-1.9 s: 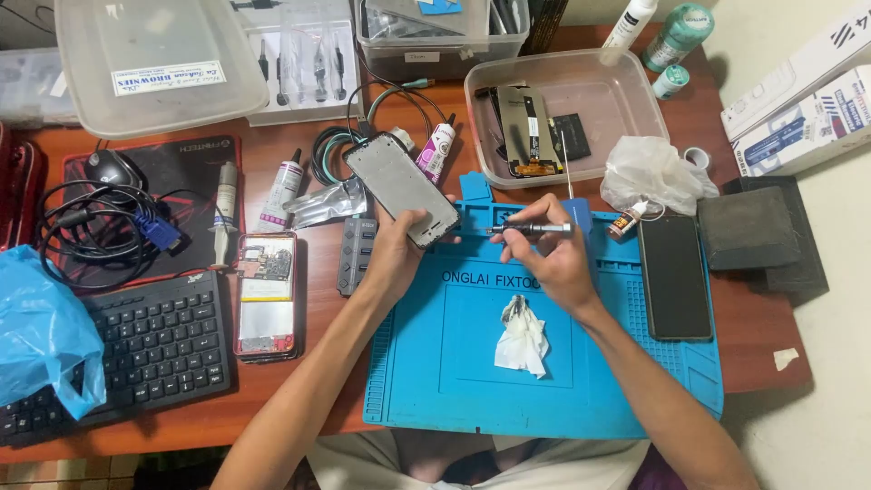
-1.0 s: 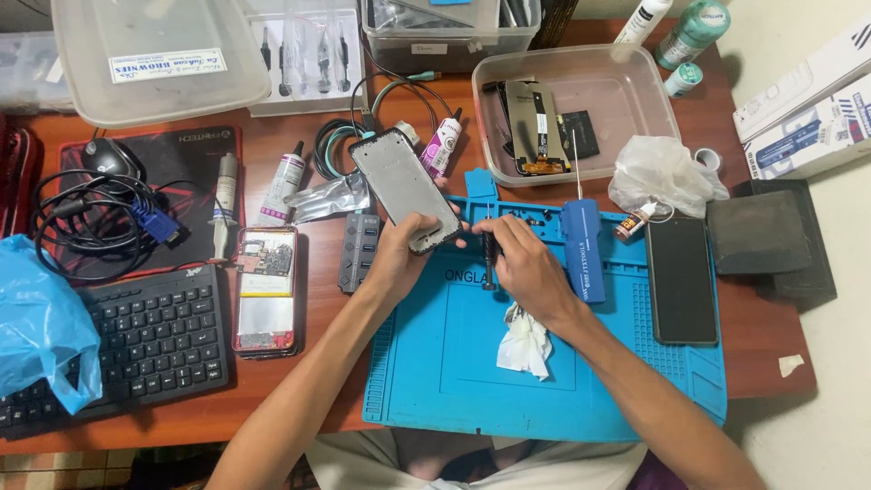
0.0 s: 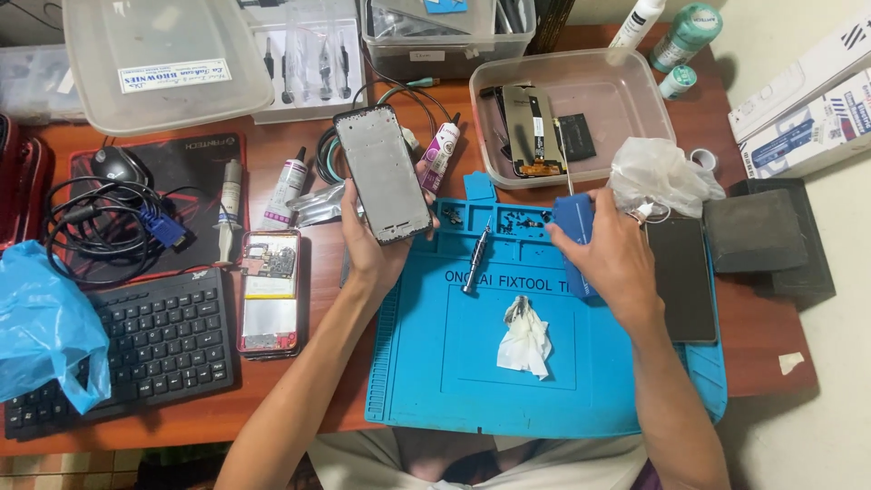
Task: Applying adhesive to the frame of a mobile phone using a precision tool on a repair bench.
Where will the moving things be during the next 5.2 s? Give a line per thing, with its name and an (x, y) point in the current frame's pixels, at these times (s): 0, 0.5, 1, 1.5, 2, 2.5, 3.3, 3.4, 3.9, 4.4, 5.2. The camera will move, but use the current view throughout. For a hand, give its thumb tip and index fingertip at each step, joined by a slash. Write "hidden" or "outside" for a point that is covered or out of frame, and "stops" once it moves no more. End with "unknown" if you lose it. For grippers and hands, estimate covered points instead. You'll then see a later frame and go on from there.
blue electric glue remover tool: (576, 242) (519, 251) (520, 254) (521, 253) (519, 256) (518, 257) (518, 256) (518, 257) (518, 260) stops
left hand: (340, 178)/(414, 157) (334, 171)/(402, 154) (339, 167)/(406, 153) (341, 167)/(409, 157) (344, 167)/(410, 169) (344, 163)/(411, 168) (358, 168)/(409, 168) (357, 169)/(407, 167) (336, 168)/(402, 151) (334, 171)/(393, 148) (334, 173)/(400, 156)
right hand: (549, 229)/(591, 201) (502, 266)/(506, 231) (503, 278)/(512, 237) (501, 276)/(511, 234) (498, 282)/(509, 240) (498, 283)/(509, 240) (495, 290)/(510, 238) (496, 291)/(509, 240) (496, 288)/(505, 245) stops

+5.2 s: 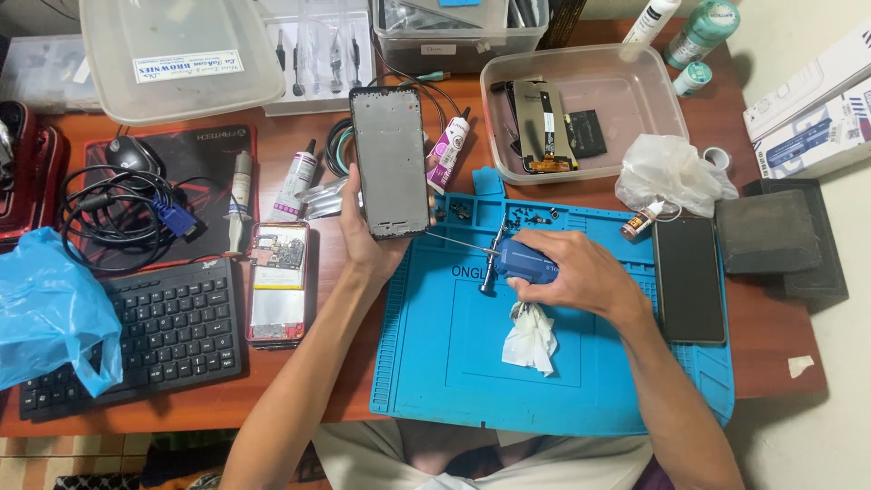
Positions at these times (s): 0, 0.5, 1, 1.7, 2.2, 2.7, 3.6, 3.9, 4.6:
gray phone frame: (391, 162) (400, 164) (398, 161) (401, 166) (389, 162) (393, 163) (421, 175) (427, 176) (412, 175)
blue electric glue remover tool: (528, 263) (530, 264) (536, 262) (529, 267) (535, 261) (529, 262) (600, 230) (598, 252) (590, 246)
left hand: (344, 166)/(409, 151) (350, 160)/(415, 156) (346, 162)/(415, 156) (351, 165)/(417, 159) (340, 167)/(403, 153) (350, 171)/(403, 157) (397, 170)/(438, 170) (430, 189)/(450, 190) (354, 176)/(435, 170)
right hand: (507, 288)/(511, 246) (512, 292)/(511, 251) (517, 288)/(516, 249) (513, 291)/(513, 253) (516, 283)/(519, 247) (511, 289)/(515, 247) (568, 203)/(605, 188) (562, 215)/(609, 208) (537, 217)/(554, 198)

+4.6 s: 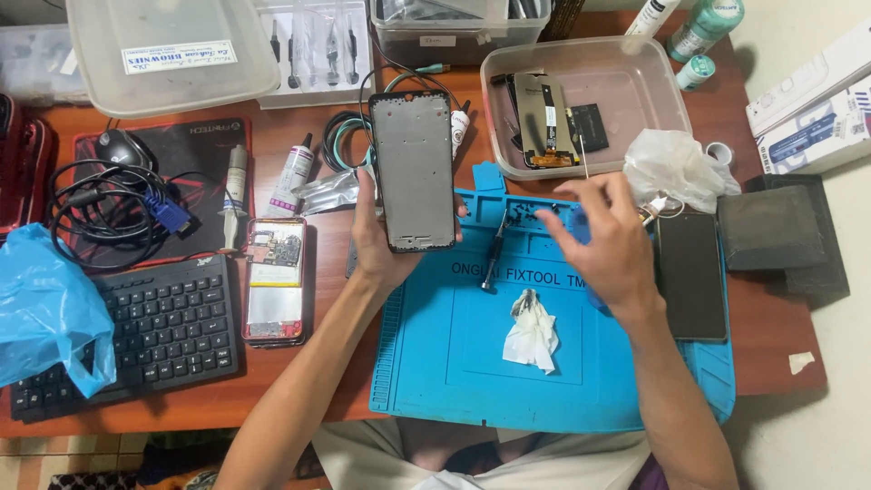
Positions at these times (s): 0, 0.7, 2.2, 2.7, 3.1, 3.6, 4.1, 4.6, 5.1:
gray phone frame: (414, 170) (422, 180) (424, 199) stops
black and silver precision screwdriver: (494, 255) (505, 249) (510, 258) (507, 263) (503, 263) (516, 247) (502, 262) (503, 264) (495, 260)
left hand: (354, 171)/(437, 165) (408, 178)/(451, 183) (471, 206)/(454, 194) (471, 208)/(463, 191) (474, 208)/(461, 189) (472, 207)/(457, 188) (471, 205)/(455, 187) (470, 207)/(459, 189) (473, 213)/(460, 191)
right hand: (540, 214)/(558, 194) (509, 254)/(495, 235) (488, 245)/(497, 244) (485, 249)/(493, 248) (481, 247)/(489, 246) (491, 229)/(497, 231) (481, 247)/(491, 242) (480, 249)/(489, 244) (469, 248)/(477, 240)

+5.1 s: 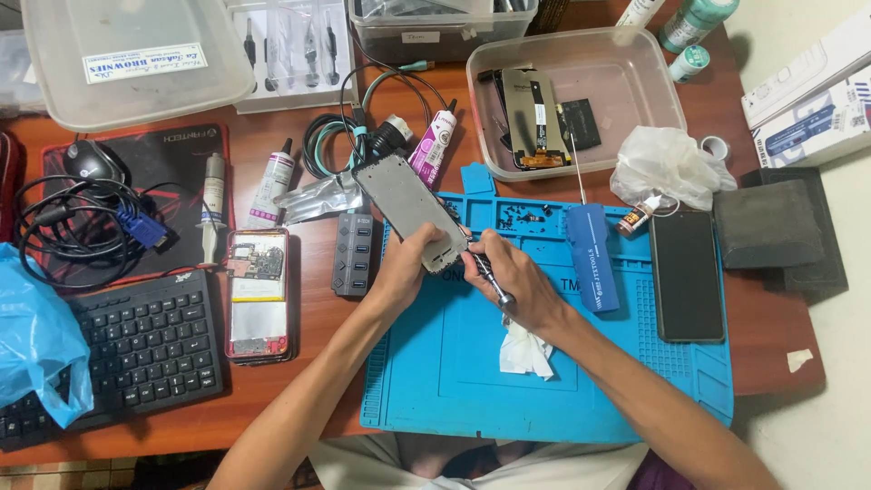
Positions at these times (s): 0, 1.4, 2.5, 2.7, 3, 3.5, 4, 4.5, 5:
left hand: (461, 226)/(447, 201) (456, 227)/(438, 202) (460, 225)/(439, 199) (459, 233)/(441, 206) (464, 224)/(457, 206) (461, 227)/(460, 213) (458, 226)/(444, 207) (460, 226)/(440, 200) (464, 229)/(443, 199)

